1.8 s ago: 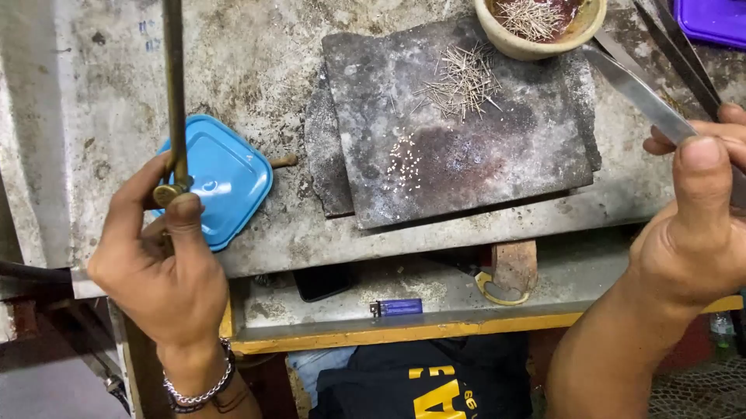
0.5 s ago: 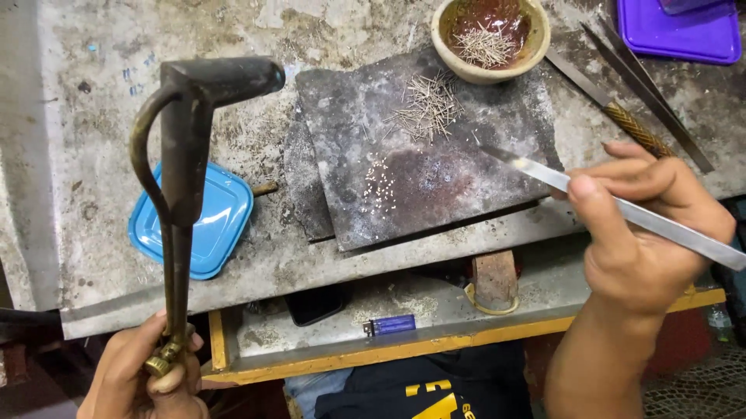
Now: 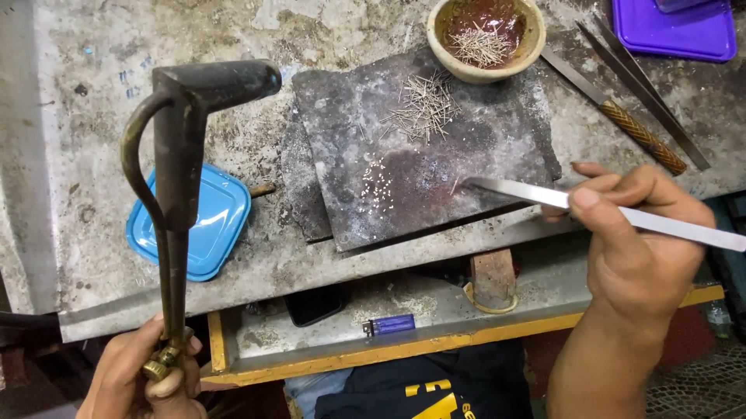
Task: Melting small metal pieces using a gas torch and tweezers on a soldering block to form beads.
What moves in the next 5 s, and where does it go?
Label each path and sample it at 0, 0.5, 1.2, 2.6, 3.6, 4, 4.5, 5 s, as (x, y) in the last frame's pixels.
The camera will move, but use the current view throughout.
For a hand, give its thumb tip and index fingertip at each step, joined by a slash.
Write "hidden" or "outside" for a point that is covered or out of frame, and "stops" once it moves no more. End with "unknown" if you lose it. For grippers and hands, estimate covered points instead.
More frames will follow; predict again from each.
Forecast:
brass gas torch: (176, 221) (158, 230) (159, 234) (162, 233) (139, 239) (192, 236) (292, 240) (306, 234)
steel tweezers: (612, 213) (590, 203) (610, 205) (627, 159) (624, 150) (617, 120) (538, 185) (497, 204)
thin metal pin: (455, 186) (455, 186) (455, 186) (455, 186) (455, 186) (454, 183) (415, 137) (394, 142)
left hand: (167, 356)/(162, 312) (162, 364)/(149, 312) (178, 369)/(159, 305) (167, 362)/(179, 338) (160, 376)/(184, 360) (169, 334)/(199, 377) (191, 367)/(218, 323) (213, 359)/(233, 305)
right hand: (580, 192)/(604, 213) (565, 185)/(596, 202) (594, 186)/(616, 205) (581, 143)/(613, 161) (561, 137)/(606, 164) (547, 108)/(594, 130) (523, 167)/(539, 181) (486, 186)/(504, 206)

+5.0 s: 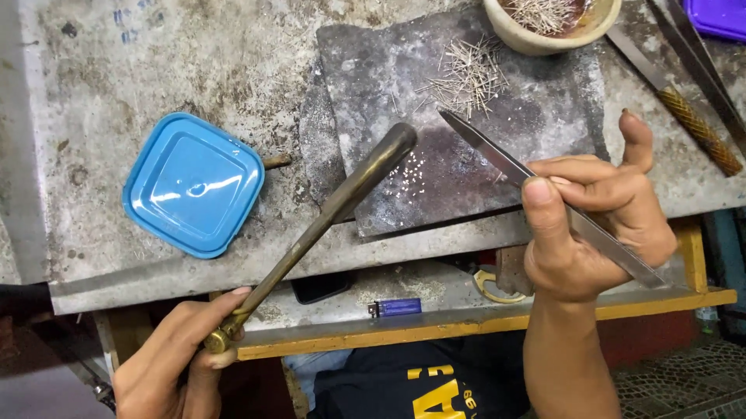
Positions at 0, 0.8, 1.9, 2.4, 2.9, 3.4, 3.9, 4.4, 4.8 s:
brass gas torch: (326, 215) (334, 211) (336, 211) (334, 213) (335, 213) (324, 214) (220, 222) (209, 227) (235, 229)
steel tweezers: (550, 198) (545, 200) (545, 199) (544, 199) (542, 201) (558, 197) (685, 77) (645, 183) (627, 103)
left hand: (222, 352)/(243, 288) (233, 340)/(249, 284) (232, 328)/(250, 282) (230, 336)/(246, 287) (231, 339)/(247, 286) (222, 339)/(240, 289) (168, 355)/(182, 303) (183, 380)/(187, 300) (174, 367)/(191, 309)
right hand: (541, 177)/(557, 201) (534, 179)/(554, 206) (534, 179)/(552, 205) (536, 181)/(556, 207) (528, 180)/(555, 211) (554, 178)/(575, 206) (731, 82)/(729, 65) (652, 170)/(693, 179) (614, 82)/(605, 108)

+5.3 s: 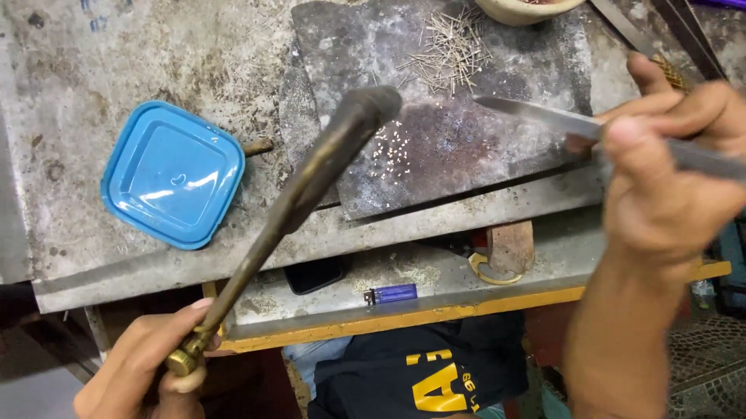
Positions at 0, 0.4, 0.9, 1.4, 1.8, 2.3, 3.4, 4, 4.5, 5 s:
brass gas torch: (286, 219) (314, 211) (320, 205) (321, 202) (320, 203) (320, 202) (159, 211) (171, 210) (169, 213) (162, 216)
steel tweezers: (618, 134) (550, 174) (541, 175) (539, 177) (536, 179) (536, 179) (605, 76) (582, 53) (616, 87) (657, 152)
thin metal pin: (452, 127) (415, 105) (412, 101) (411, 102) (408, 106) (409, 105) hidden hidden hidden hidden
small bunch of metal pins: hidden hidden hidden hidden hidden hidden (458, 45) (453, 38) (478, 46) (484, 129)
left hand: (180, 355)/(206, 303) (210, 349)/(229, 291) (213, 339)/(230, 283) (215, 331)/(234, 280) (212, 335)/(233, 285) (210, 331)/(232, 281) (163, 371)/(145, 308) (161, 368)/(148, 306) (166, 372)/(148, 304) (148, 361)/(140, 306)
right hand: (621, 120)/(658, 135) (541, 152)/(562, 174) (528, 153)/(557, 184) (528, 153)/(557, 185) (521, 158)/(550, 188) (520, 156)/(551, 186) (576, 45)/(615, 65) (553, 15)/(591, 50) (625, 69)/(637, 96) (680, 145)/(696, 182)

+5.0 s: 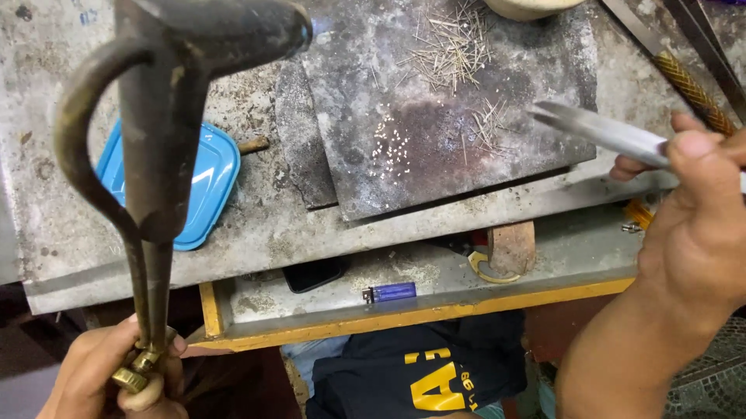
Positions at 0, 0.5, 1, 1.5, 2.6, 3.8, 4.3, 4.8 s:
brass gas torch: (157, 215) (143, 218) (144, 228) (222, 262) (291, 275) (288, 267) (289, 265) (259, 265)
steel tweezers: (664, 151) (640, 153) (652, 154) (579, 225) (504, 224) (501, 222) (500, 223) (564, 207)
thin metal pin: hidden hidden hidden (445, 156) (379, 157) (380, 158) (376, 156) hidden
left hand: (145, 363)/(136, 308) (180, 384)/(179, 349) (177, 382)/(178, 346) (162, 401)/(174, 334) (168, 409)/(188, 343) (153, 375)/(195, 337) (159, 375)/(198, 335) (159, 414)/(177, 351)
right hand: (688, 144)/(704, 182) (639, 141)/(664, 162) (663, 147)/(676, 173) (570, 216)/(603, 235) (500, 217)/(524, 234) (497, 217)/(527, 232) (496, 215)/(522, 227) (575, 196)/(588, 220)

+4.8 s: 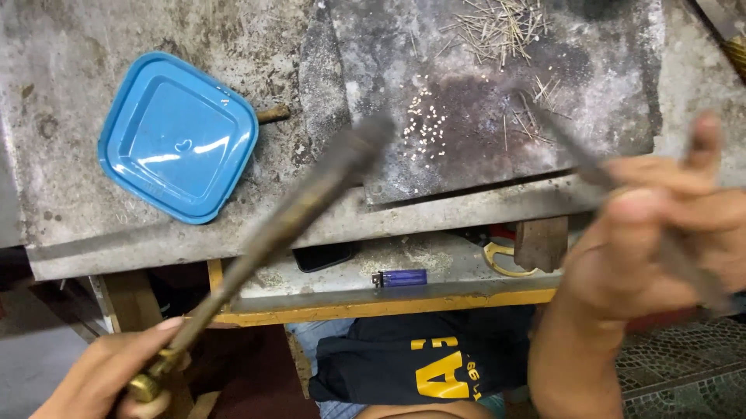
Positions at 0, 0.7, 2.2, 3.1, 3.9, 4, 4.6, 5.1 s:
brass gas torch: (270, 239) (127, 221) (284, 260) (331, 245) (336, 242) (338, 242) (340, 242) (294, 237)
steel tweezers: (624, 204) (740, 69) (608, 201) (603, 204) (604, 207) (604, 208) (601, 210) (667, 136)
left hand: (165, 381)/(185, 322) (137, 358)/(158, 349) (175, 407)/(182, 320) (184, 344)/(234, 307) (183, 339)/(235, 303) (183, 336)/(235, 303) (188, 339)/(236, 303) (166, 370)/(193, 308)
right hand: (638, 192)/(652, 220) outside (609, 186)/(638, 210) (608, 187)/(638, 210) (604, 196)/(633, 216) stops

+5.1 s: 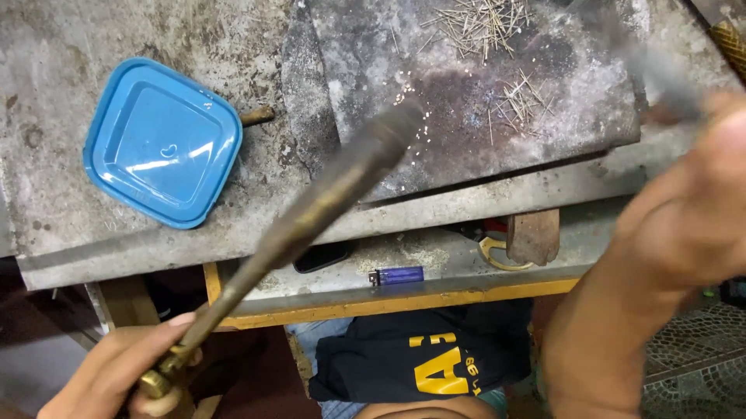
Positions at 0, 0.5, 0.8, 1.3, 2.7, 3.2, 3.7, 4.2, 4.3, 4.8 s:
brass gas torch: (286, 242) (210, 242) (208, 239) (211, 239) (207, 240) (202, 242) (201, 240) (223, 238) (234, 234) (231, 239)
steel tweezers: (649, 128) (705, 64) (676, 116) (666, 108) (670, 118) (692, 104) (712, 54) (727, 15) (734, 51) (681, 71)
left hand: (160, 380)/(186, 317) (159, 377)/(175, 306) (142, 365)/(173, 306) (166, 367)/(194, 312) (156, 371)/(179, 305) (147, 366)/(174, 310) (152, 367)/(174, 307) (159, 371)/(173, 303) stops

